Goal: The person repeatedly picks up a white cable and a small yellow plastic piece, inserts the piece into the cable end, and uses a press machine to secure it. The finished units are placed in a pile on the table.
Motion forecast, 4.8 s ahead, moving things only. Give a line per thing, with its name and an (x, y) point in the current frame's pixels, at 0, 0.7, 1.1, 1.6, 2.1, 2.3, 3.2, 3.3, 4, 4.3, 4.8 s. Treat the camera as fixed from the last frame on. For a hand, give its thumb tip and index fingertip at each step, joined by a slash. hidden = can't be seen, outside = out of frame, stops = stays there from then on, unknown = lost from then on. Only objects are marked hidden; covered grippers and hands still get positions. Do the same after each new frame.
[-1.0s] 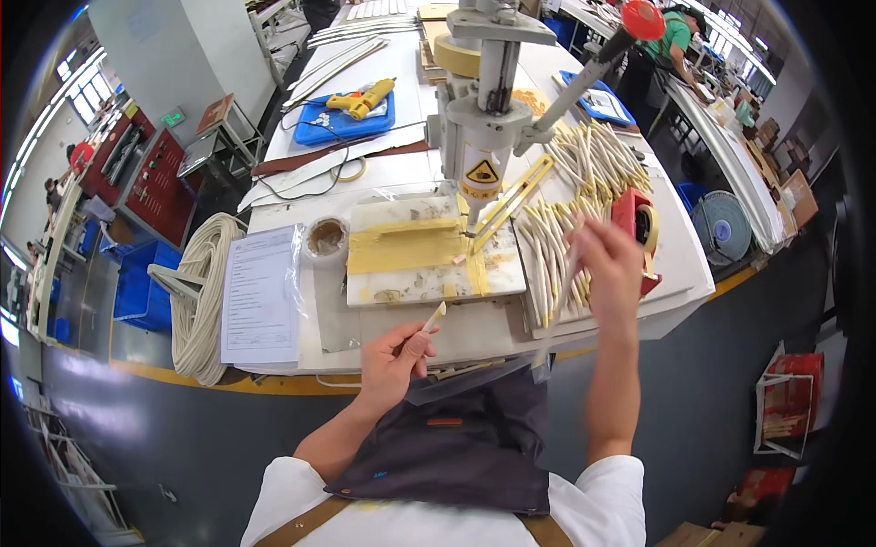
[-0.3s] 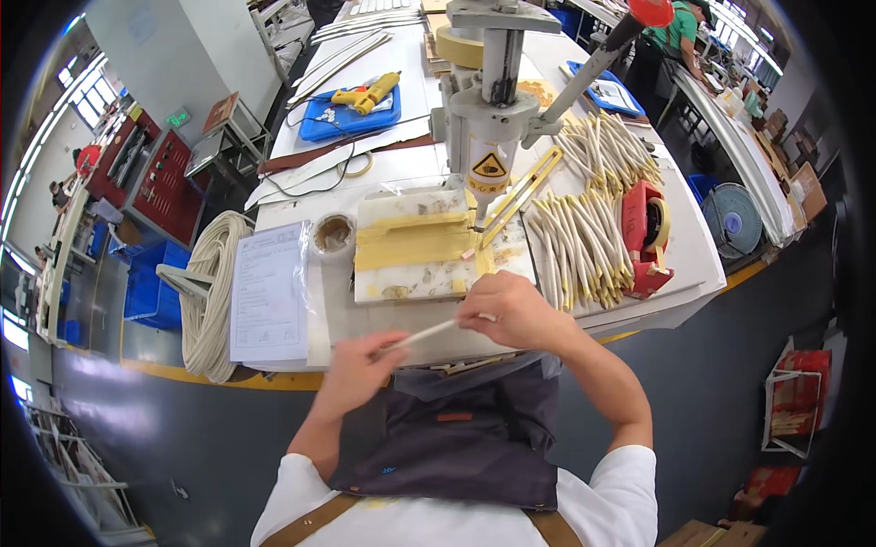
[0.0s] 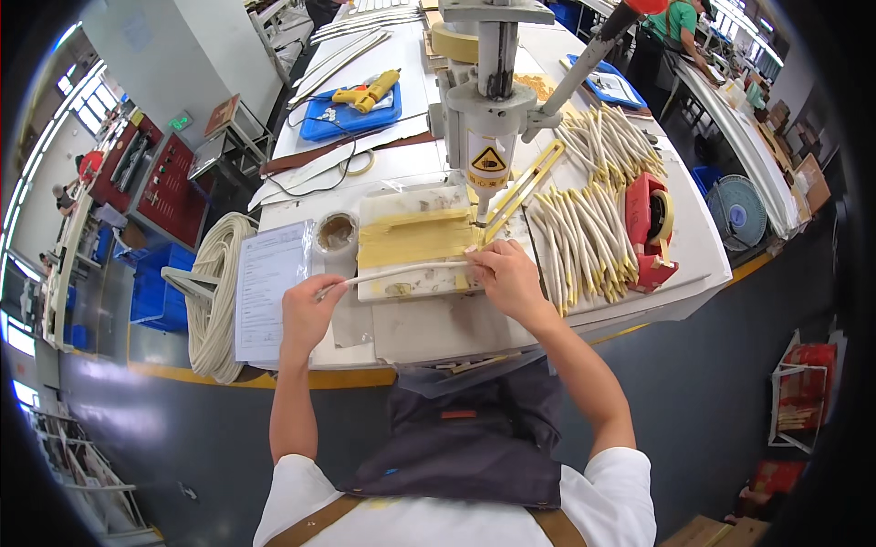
long white cord: (404, 269) (410, 267) (376, 256) (554, 348) (551, 297) (553, 295) (568, 303) (568, 302) (576, 311) (589, 334) (589, 342)
small piece of yellow tape: hidden hidden hidden hidden (657, 273) (655, 291) hidden hidden (518, 381) (527, 391) (527, 383)
left hand: (342, 287)/(338, 280) (350, 286)/(350, 278) (328, 290)/(331, 290) (469, 391)/(477, 391) (481, 360)/(491, 357) (481, 358)/(491, 355) (500, 374)/(510, 358) (502, 374)/(510, 361) (521, 388)/(512, 378) (524, 402)/(521, 408) (514, 395)/(513, 372)
right hand: (474, 270)/(472, 259) (479, 270)/(476, 261) (601, 243)/(609, 218) (670, 246)/(660, 248) (658, 281)/(647, 286) (667, 295)/(658, 298) (516, 366)/(530, 370) (516, 367)/(530, 369) (528, 371)/(531, 364) (526, 375)/(523, 367) (527, 384)/(520, 347)

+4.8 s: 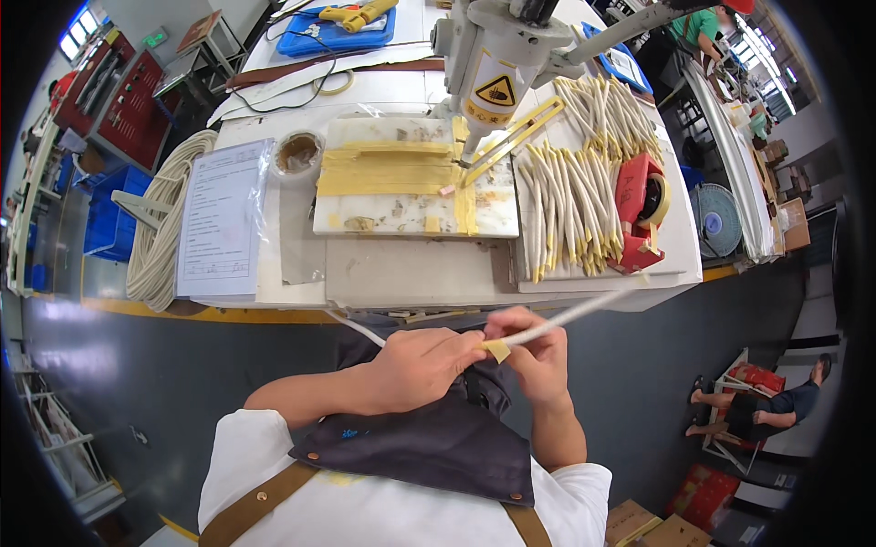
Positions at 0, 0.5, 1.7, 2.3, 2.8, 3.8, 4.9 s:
long white cord: (568, 316) (563, 314) (486, 197) (475, 172) (459, 180) (463, 175) (431, 183)
small piece of yellow tape: (495, 350) (480, 344) (418, 234) (458, 181) (460, 179) (463, 175) hidden
gray press lever with red knob: (627, 29) (627, 29) (627, 29) (627, 29) (627, 29) (652, 17) (688, 27)
left hand: (480, 361)/(482, 336) (471, 357)/(469, 343) (410, 250)/(406, 229) (410, 212)/(412, 204) (412, 208)/(409, 206) (419, 204)/(416, 203) (416, 199)/(414, 189)
right hand: (494, 350)/(491, 308) (483, 349)/(486, 336) (506, 174)/(496, 193) (484, 152)/(498, 165) (482, 153)/(494, 164) unknown

